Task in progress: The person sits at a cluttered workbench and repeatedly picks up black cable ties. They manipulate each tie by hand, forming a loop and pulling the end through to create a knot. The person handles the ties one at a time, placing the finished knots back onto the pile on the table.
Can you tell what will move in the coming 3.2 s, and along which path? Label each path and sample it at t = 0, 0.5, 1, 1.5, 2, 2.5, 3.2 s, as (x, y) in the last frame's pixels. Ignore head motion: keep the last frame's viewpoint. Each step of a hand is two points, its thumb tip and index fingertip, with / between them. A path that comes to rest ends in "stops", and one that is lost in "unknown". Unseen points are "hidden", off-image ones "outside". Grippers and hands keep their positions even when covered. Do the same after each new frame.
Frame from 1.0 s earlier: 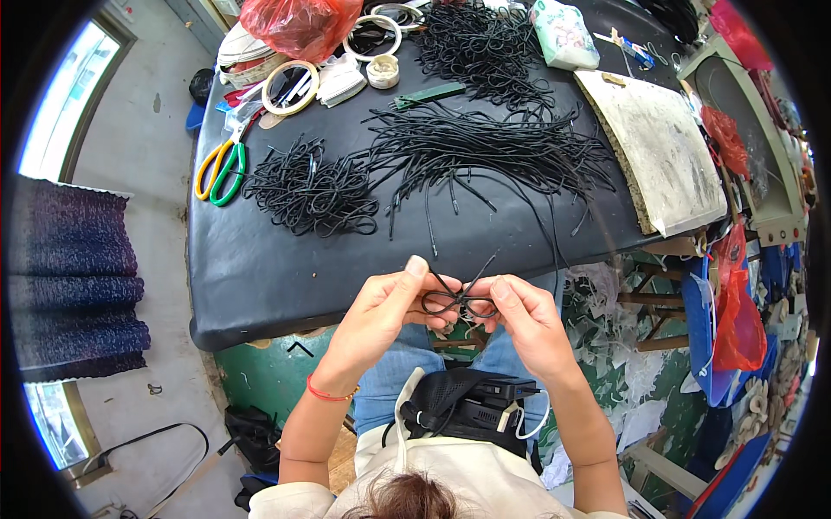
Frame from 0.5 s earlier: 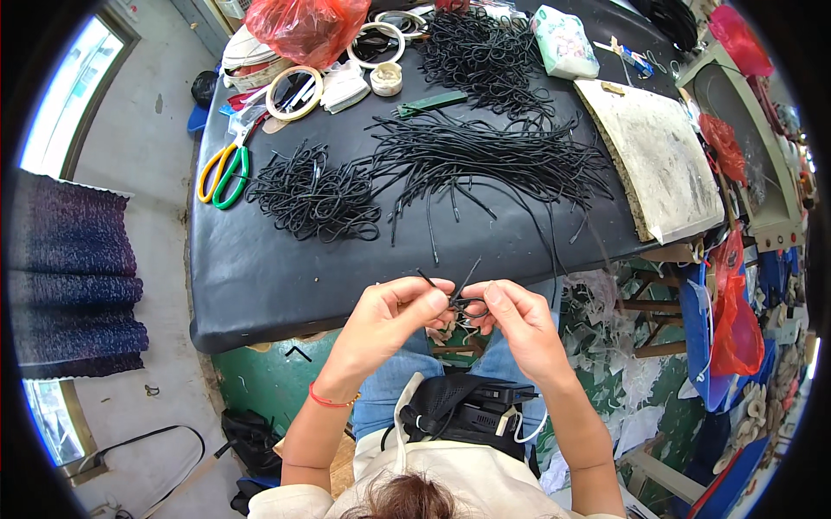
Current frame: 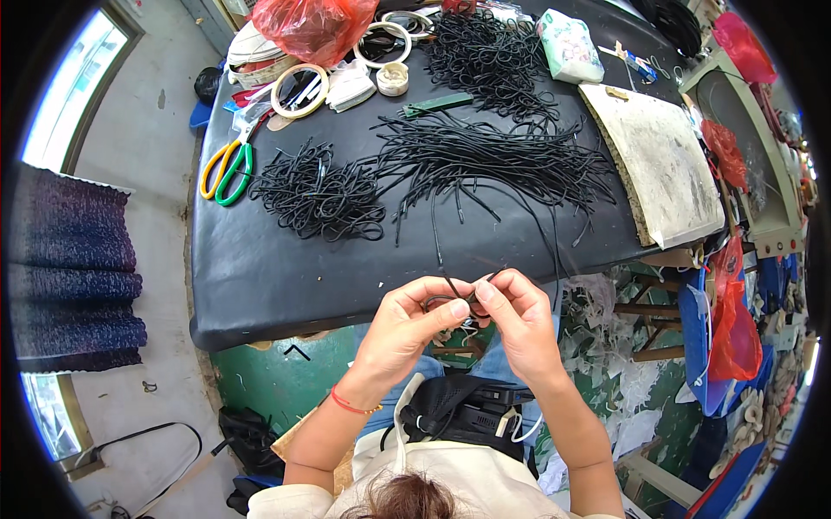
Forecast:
black cord tied in a bow: (467, 301) (459, 309) (462, 318) (475, 293) (469, 293) (300, 206) hidden
untied black cord: (534, 217) (534, 217) (534, 217) (534, 217) (534, 217) (516, 196) (498, 277)
left hand: (460, 300)/(467, 288) (468, 319)/(471, 319) (464, 319)/(470, 314) (440, 282)/(459, 279) (446, 294)/(455, 281) (317, 206)/(306, 195) (469, 298)/(475, 287)
right hand: (483, 287)/(476, 294) (470, 294)/(455, 297) (482, 286)/(465, 283) (502, 288)/(486, 289) (492, 291)/(481, 286) (510, 206)/(511, 196) (530, 266)/(534, 248)

